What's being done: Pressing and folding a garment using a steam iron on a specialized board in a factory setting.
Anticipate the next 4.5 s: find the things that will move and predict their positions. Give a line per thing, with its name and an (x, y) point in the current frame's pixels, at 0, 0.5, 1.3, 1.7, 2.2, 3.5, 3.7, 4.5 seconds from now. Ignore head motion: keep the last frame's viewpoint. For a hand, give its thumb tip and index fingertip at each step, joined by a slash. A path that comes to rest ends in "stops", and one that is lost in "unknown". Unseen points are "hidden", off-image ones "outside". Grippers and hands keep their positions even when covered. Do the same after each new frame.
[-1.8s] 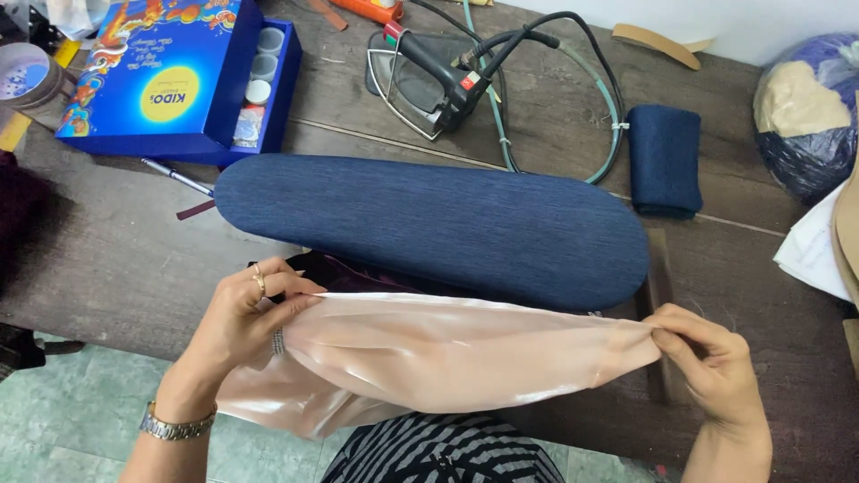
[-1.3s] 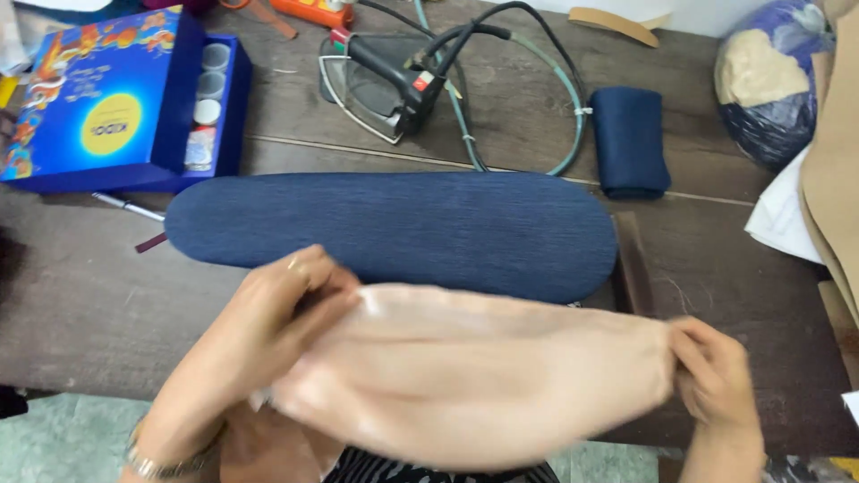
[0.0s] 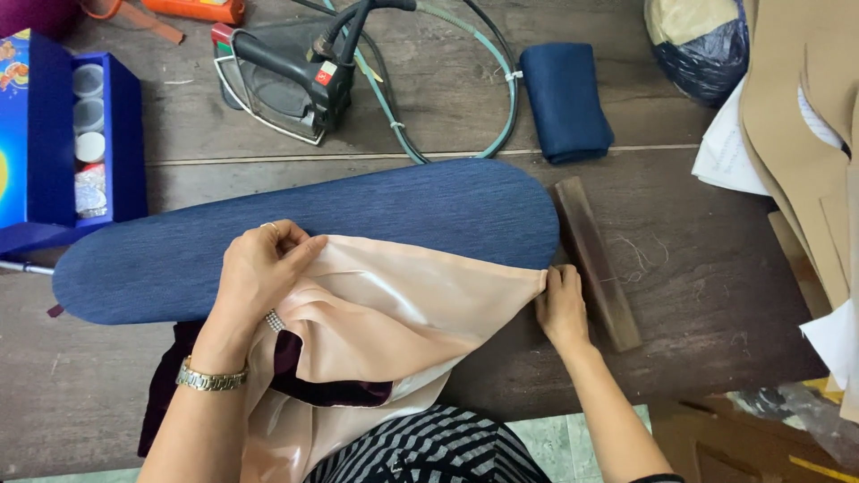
peach satin and burgundy velvet garment: (352, 349) (353, 346) (353, 346) (353, 346) (353, 346) (353, 348) (334, 354) (266, 435)
red thread snips: (550, 300) (547, 301) (541, 310) (549, 300) (541, 308) (484, 260) (389, 251) (341, 343)
left hand: (326, 244)/(310, 255) (317, 238)/(306, 259) (321, 241)/(308, 252) (320, 241)/(307, 252) (320, 241)/(307, 252) (318, 242)/(314, 253) (321, 257)/(328, 271) (292, 359)/(289, 349)
right hand: (546, 295)/(548, 279) (546, 314)/(554, 282) (525, 302)/(540, 286) (539, 294)/(552, 280) (527, 300)/(542, 286) (462, 258)/(459, 242) (359, 258)/(354, 239) (320, 356)/(298, 324)

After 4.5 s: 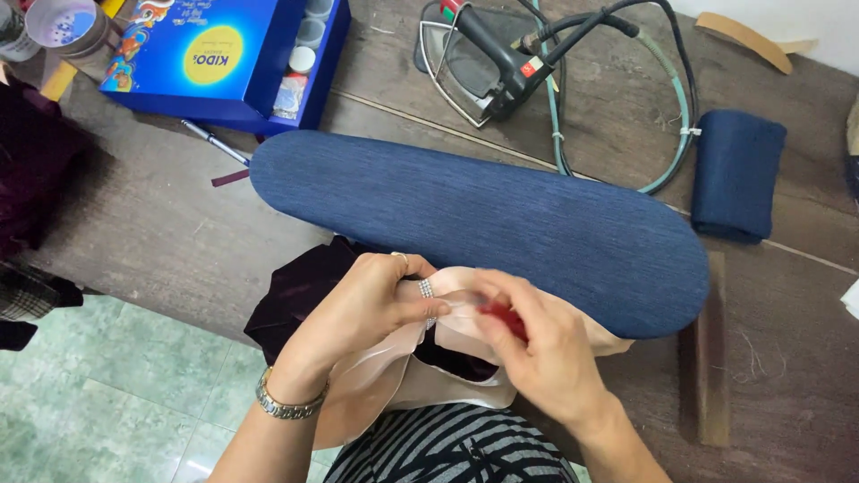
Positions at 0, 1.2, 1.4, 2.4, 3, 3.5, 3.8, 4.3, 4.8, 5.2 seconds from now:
peach satin and burgundy velvet garment: (409, 362) (404, 363) (402, 363) (404, 363) (405, 364) (408, 346) (411, 347) (425, 342) (425, 352) (422, 351)
red thread snips: (497, 313) (476, 317) (481, 316) (486, 315) (482, 318) (598, 281) (558, 303) (553, 293) (579, 310) (547, 328)
left hand: (449, 307)/(443, 297) (454, 318)/(445, 312) (453, 314)/(446, 311) (452, 318)/(446, 312) (454, 328)/(445, 318) (394, 303)/(404, 299) (392, 295)/(399, 301) (392, 289)/(402, 271) (511, 294)/(504, 310) (521, 287)/(503, 307)
right hand: (484, 315)/(475, 279) (456, 317)/(462, 294) (461, 312)/(469, 297) (472, 314)/(478, 296) (461, 315)/(464, 299) (577, 275)/(555, 281) (529, 316)/(521, 297) (516, 311)/(509, 290) (538, 300)/(535, 288) (527, 313)/(527, 302)

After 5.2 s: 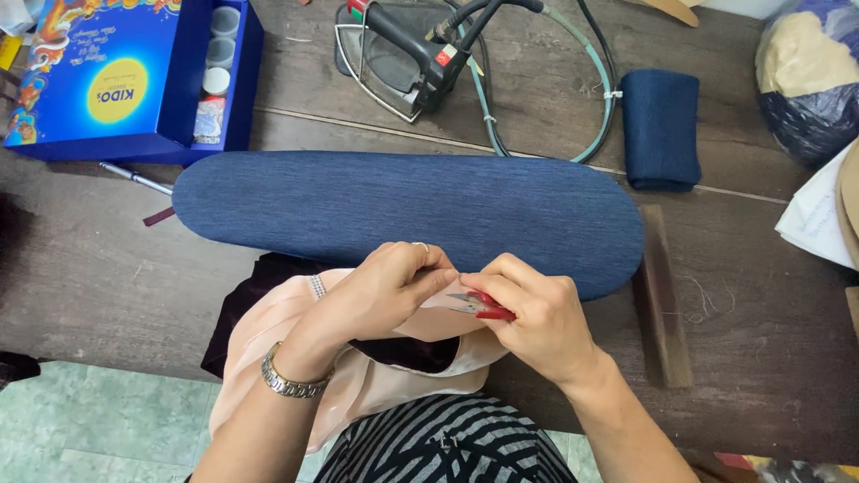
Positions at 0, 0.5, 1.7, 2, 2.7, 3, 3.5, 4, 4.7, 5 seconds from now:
peach satin and burgundy velvet garment: (369, 352) (374, 354) (397, 333) (397, 340) (378, 345) (395, 344) (421, 309) (421, 304) (460, 315) (430, 330)
blue padded sleeve ironing board: (412, 216) (412, 216) (412, 216) (412, 216) (412, 216) (412, 216) (412, 216) (412, 216) (415, 209) (387, 206)
red thread snips: (485, 306) (536, 278) (731, 303) (733, 313) stops
left hand: (456, 270)/(443, 293) (448, 280)/(440, 301) (400, 265)/(404, 280) (412, 265)/(419, 281) (305, 286)/(312, 281) (340, 301)/(345, 298) (427, 219)/(415, 225) (401, 196)/(385, 200) (475, 259)/(460, 263) (423, 260)/(410, 263)
right hand: (467, 295)/(465, 284) (517, 269)/(514, 265) (721, 304)/(741, 312) (677, 225)/(660, 229) (543, 304)/(549, 298) (609, 299)/(612, 305) (631, 272)/(642, 261) (647, 262)/(633, 279) (638, 212)/(635, 225) (598, 252)/(604, 275)

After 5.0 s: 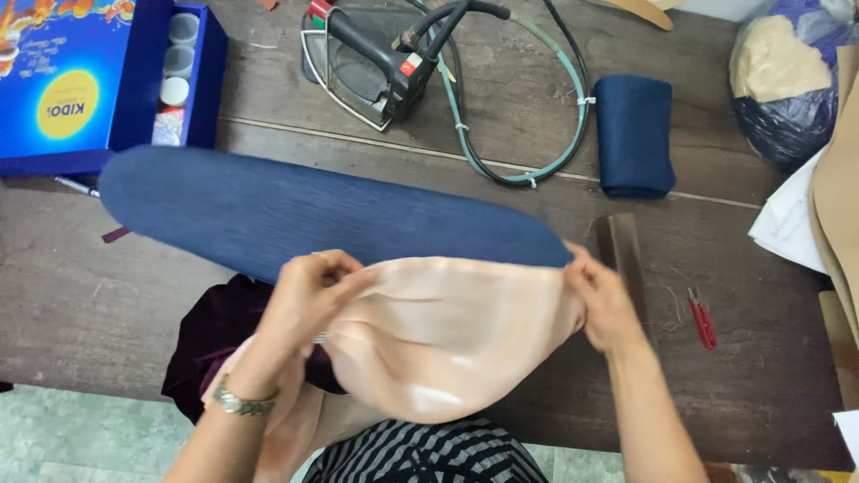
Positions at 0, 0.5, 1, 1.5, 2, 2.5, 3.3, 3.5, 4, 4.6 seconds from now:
peach satin and burgundy velvet garment: (389, 349) (368, 358) (359, 354) (355, 346) (352, 344) (348, 352) (339, 360) (341, 361) (337, 367) (333, 364)
blue padded sleeve ironing board: (342, 221) (316, 231) stops
steam iron with black handle: (364, 66) (364, 66) (364, 66) (364, 66) (369, 67) (615, 269) (538, 290) (478, 265) (412, 251) (657, 337)
left hand: (379, 278)/(367, 280) (353, 284)/(340, 292) (344, 267)/(327, 285) (349, 264)/(324, 280) (350, 264)/(329, 279) (345, 265)/(323, 284) (335, 262)/(316, 273) (332, 261)/(313, 258) (318, 259)/(309, 249) (311, 256)/(309, 254)
right hand: (563, 264)/(569, 287) (565, 296)/(569, 315) (524, 329)/(524, 273) (397, 82)/(397, 44) (341, 36)/(362, 48) (621, 247)/(622, 247) (539, 281)/(557, 279) (477, 263)/(513, 257) (408, 254)/(458, 243) (669, 314)/(712, 340)

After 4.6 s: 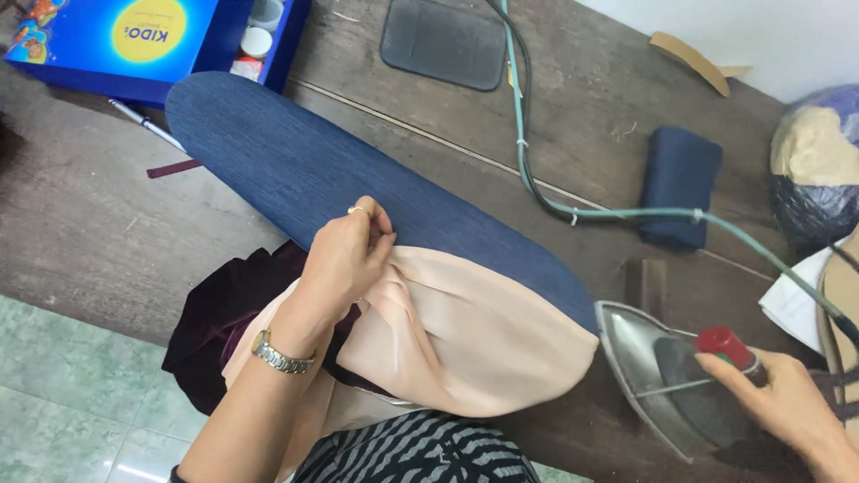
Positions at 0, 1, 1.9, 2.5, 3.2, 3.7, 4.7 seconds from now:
peach satin and burgundy velvet garment: (383, 346) (376, 334) (387, 346) (386, 346) (394, 347) (392, 356) (343, 358)
blue padded sleeve ironing board: (376, 209) (376, 209) (376, 209) (376, 209) (376, 209) (376, 209) (421, 203)
steam iron with black handle: (687, 380) (446, 55) (456, 59) stops
dark wooden clapper block: (647, 293) hidden (648, 324) (529, 284) (644, 336) (616, 327) (615, 352)
left hand: (384, 237)/(381, 234) (381, 244)/(384, 239) (393, 237)/(383, 236) (385, 235)/(382, 228) (403, 246)/(384, 237) (342, 376)/(286, 300) (260, 295)/(251, 255)
right hand: (702, 360)/(738, 391) (439, 24)/(462, 11) (630, 332)/(669, 298) (520, 308)/(498, 259) (627, 338)/(664, 298) (600, 335)/(630, 302) (568, 188)/(565, 171)

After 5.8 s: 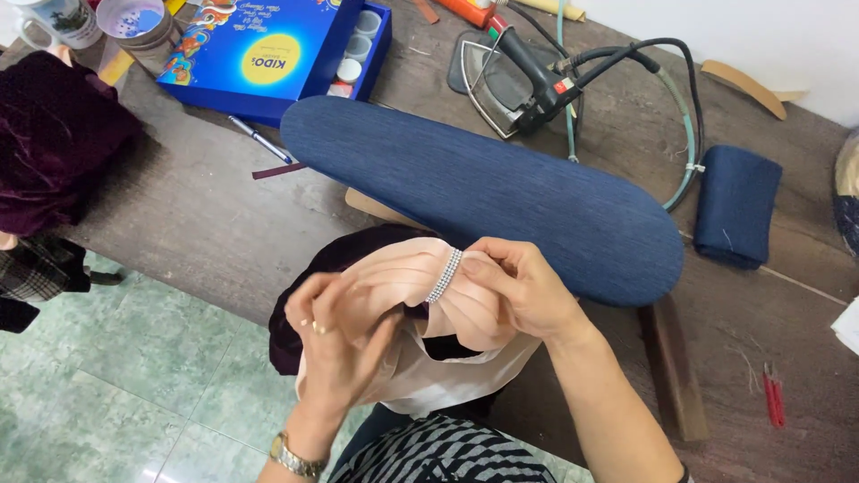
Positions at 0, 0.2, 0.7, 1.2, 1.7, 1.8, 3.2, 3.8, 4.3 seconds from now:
peach satin and burgundy velvet garment: (409, 322) (417, 322) (427, 323) (398, 250) (409, 272) (409, 273) (420, 301) (433, 298) (517, 319)
blue padded sleeve ironing board: (483, 199) (483, 199) (483, 199) (483, 199) (483, 199) (483, 199) (483, 199) (489, 197) (512, 171)
left hand: (395, 314)/(348, 275) (409, 335)/(398, 245) (455, 323)/(420, 325) (429, 216)/(434, 208) (405, 217)/(401, 254) (406, 215)/(390, 252) (461, 288)/(459, 274) (483, 283)/(472, 292) (646, 306)/(638, 298)
right hand: (463, 263)/(453, 272) (462, 276)/(455, 285) (500, 254)/(488, 244) (521, 241)/(499, 238) (494, 270)/(489, 246) (484, 273)/(480, 256) (520, 273)/(519, 281) (658, 250)/(655, 255) (643, 295)/(619, 308)

